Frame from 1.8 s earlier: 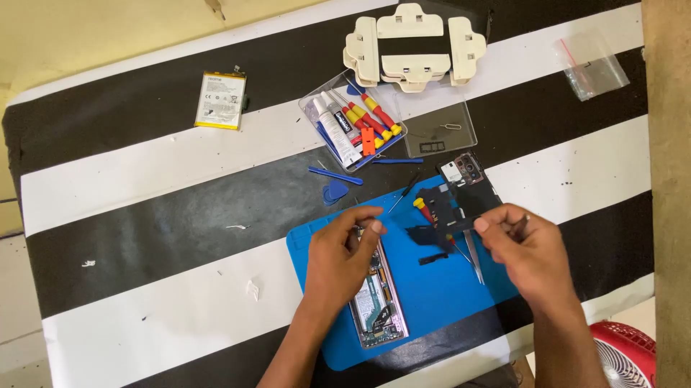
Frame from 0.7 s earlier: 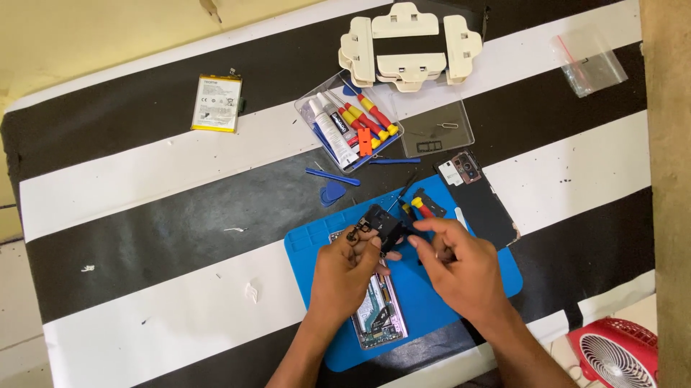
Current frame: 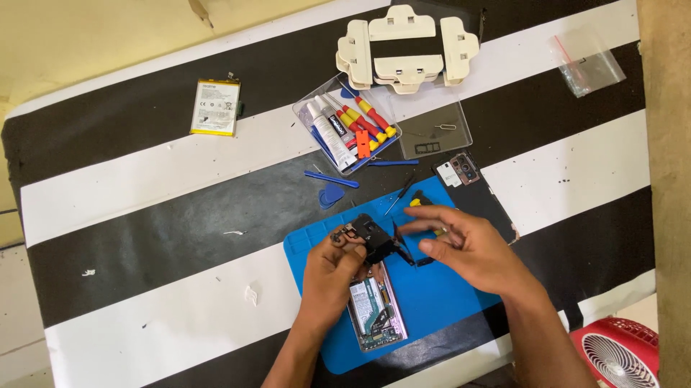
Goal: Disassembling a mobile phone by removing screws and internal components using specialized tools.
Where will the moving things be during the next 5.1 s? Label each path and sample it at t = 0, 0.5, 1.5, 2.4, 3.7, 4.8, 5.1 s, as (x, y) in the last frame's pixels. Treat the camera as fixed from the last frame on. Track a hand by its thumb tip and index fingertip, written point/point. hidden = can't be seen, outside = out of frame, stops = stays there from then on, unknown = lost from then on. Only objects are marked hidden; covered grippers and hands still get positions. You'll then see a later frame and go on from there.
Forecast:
black phone motherboard cover with flexible sheet: (375, 239) (380, 233) (382, 279) (383, 258) (379, 252) (376, 246) (375, 245)
fine metal tweezers: (448, 233) (465, 231) (453, 282) (464, 235) (432, 261) (413, 289) (416, 284)
left hand: (361, 246)/(368, 247) (343, 234)/(350, 231) (383, 279)/(385, 272) (375, 249)/(376, 237) (383, 250)/(403, 234) (378, 246)/(401, 230) (372, 245)/(395, 225)
right hand: (422, 244)/(407, 210) (425, 247)/(429, 243) (437, 273)/(434, 277) (451, 252)/(435, 241) (410, 259)/(417, 250) (390, 287)/(401, 272) (390, 281)/(403, 267)

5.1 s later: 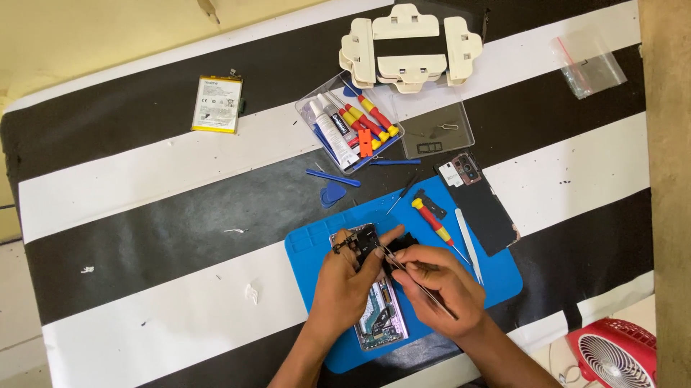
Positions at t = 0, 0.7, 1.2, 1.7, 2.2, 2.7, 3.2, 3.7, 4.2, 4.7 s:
black phone motherboard cover with flexible sheet: (378, 245) (378, 246) (382, 242) (384, 241) (384, 241) (384, 241) (324, 239) (322, 236) (314, 229) (316, 226)
fine metal tweezers: (419, 283) (424, 290) (420, 286) (422, 286) (421, 284) (416, 287) (444, 237) (435, 234) (494, 281) (494, 283)
left hand: (375, 244)/(397, 224) (381, 249)/(397, 227) (383, 256)/(392, 225) (384, 254)/(395, 225) (384, 256)/(393, 225) (385, 255)/(391, 224) (306, 237)/(313, 207) (304, 234)/(313, 205) (298, 229)/(303, 198) (301, 224)/(304, 199)
right hand: (393, 280)/(406, 267) (396, 279)/(407, 270) (396, 277)/(411, 273) (397, 277)/(414, 273) (397, 273)/(412, 272) (392, 279)/(411, 283) (423, 225)/(429, 230) (412, 228)/(417, 228) (478, 290)/(480, 272) (473, 285)/(479, 276)

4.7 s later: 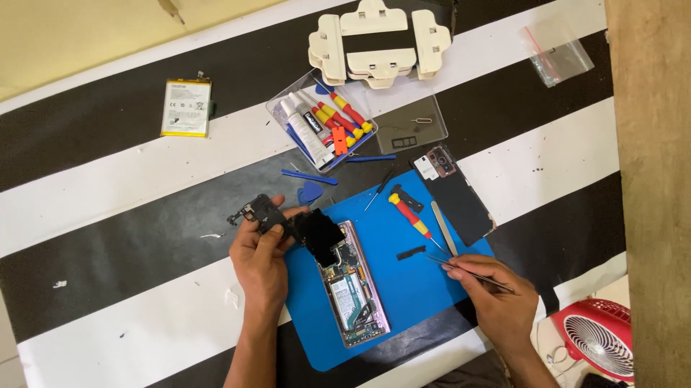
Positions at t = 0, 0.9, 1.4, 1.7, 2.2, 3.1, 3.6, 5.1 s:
fine metal tweezers: (471, 273) (466, 271) (466, 271) (466, 271) (468, 270) (433, 242) (438, 275) (402, 229)
right hand: (452, 276)/(457, 266) (448, 273)/(452, 263) (448, 272)/(451, 264) (447, 272)/(450, 264) (449, 269)/(451, 262) (409, 236)/(409, 233) (416, 273)/(419, 263) (383, 223)/(385, 221)

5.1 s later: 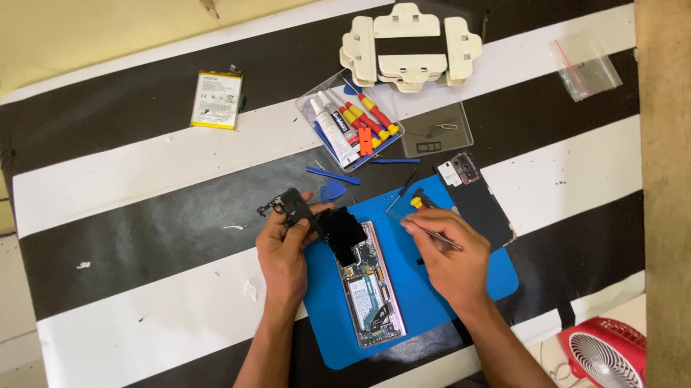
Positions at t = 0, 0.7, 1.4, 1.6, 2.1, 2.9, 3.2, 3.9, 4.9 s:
fine metal tweezers: (428, 232) (440, 249) (443, 250) (443, 249) (444, 248) (421, 223) (426, 232) (420, 234) (436, 241)
right hand: (408, 224)/(411, 223) (420, 247)/(427, 242) (426, 249)/(430, 244) (425, 248)/(429, 242) (425, 247)/(431, 240) (404, 219)/(407, 213) (404, 226)/(408, 224) (401, 228)/(402, 226) (413, 229)/(419, 234)

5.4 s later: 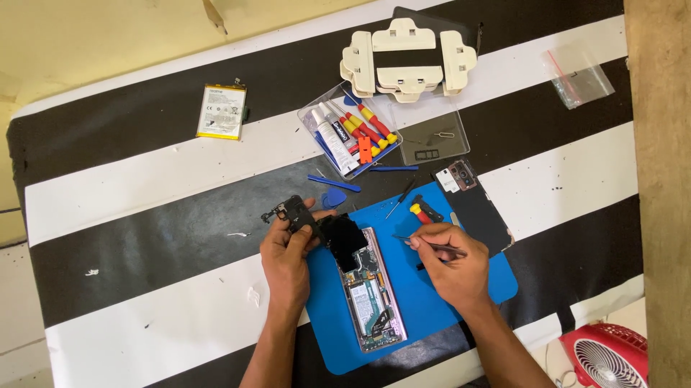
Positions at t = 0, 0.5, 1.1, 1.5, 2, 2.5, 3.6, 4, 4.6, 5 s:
fine metal tweezers: (432, 246) (430, 235) (479, 234) (483, 222) (455, 210) (451, 207) (489, 201) (479, 243) (479, 226) (498, 240)
right hand: (411, 233)/(415, 239) (412, 224)/(418, 226) (460, 234)/(469, 225) (462, 221)/(470, 215) (436, 211)/(441, 201) (431, 210)/(438, 200) (465, 199)/(471, 192) (456, 244)/(462, 236) (462, 224)/(467, 217) (471, 240)/(477, 232)

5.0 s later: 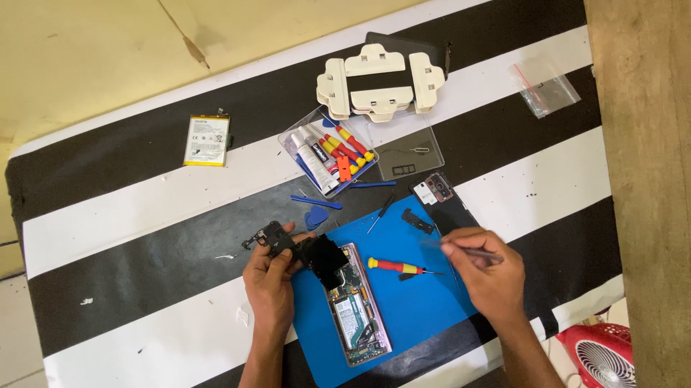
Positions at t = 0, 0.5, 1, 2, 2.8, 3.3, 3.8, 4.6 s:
black phone motherboard cover with flexible sheet: (299, 250) (301, 248) (327, 258) (377, 288) (458, 222) stops
fine metal tweezers: (470, 250) (454, 267) (443, 276) (421, 293) (504, 226) (488, 283) stops
red and yellow precision screwdriver: (402, 267) (401, 267) (417, 246) (411, 254) stops
left hand: (286, 250)/(291, 225) (287, 250)/(292, 227) (313, 258)/(319, 232) (390, 288)/(400, 259) (313, 249)/(317, 234) (302, 241)/(311, 231) (303, 244)/(312, 231) (308, 249)/(312, 234)
right hand: (444, 251)/(449, 244) (436, 275)/(429, 285) (418, 264)/(438, 268) (394, 293)/(390, 285) (483, 235)/(498, 216) (474, 270)/(475, 266) stops

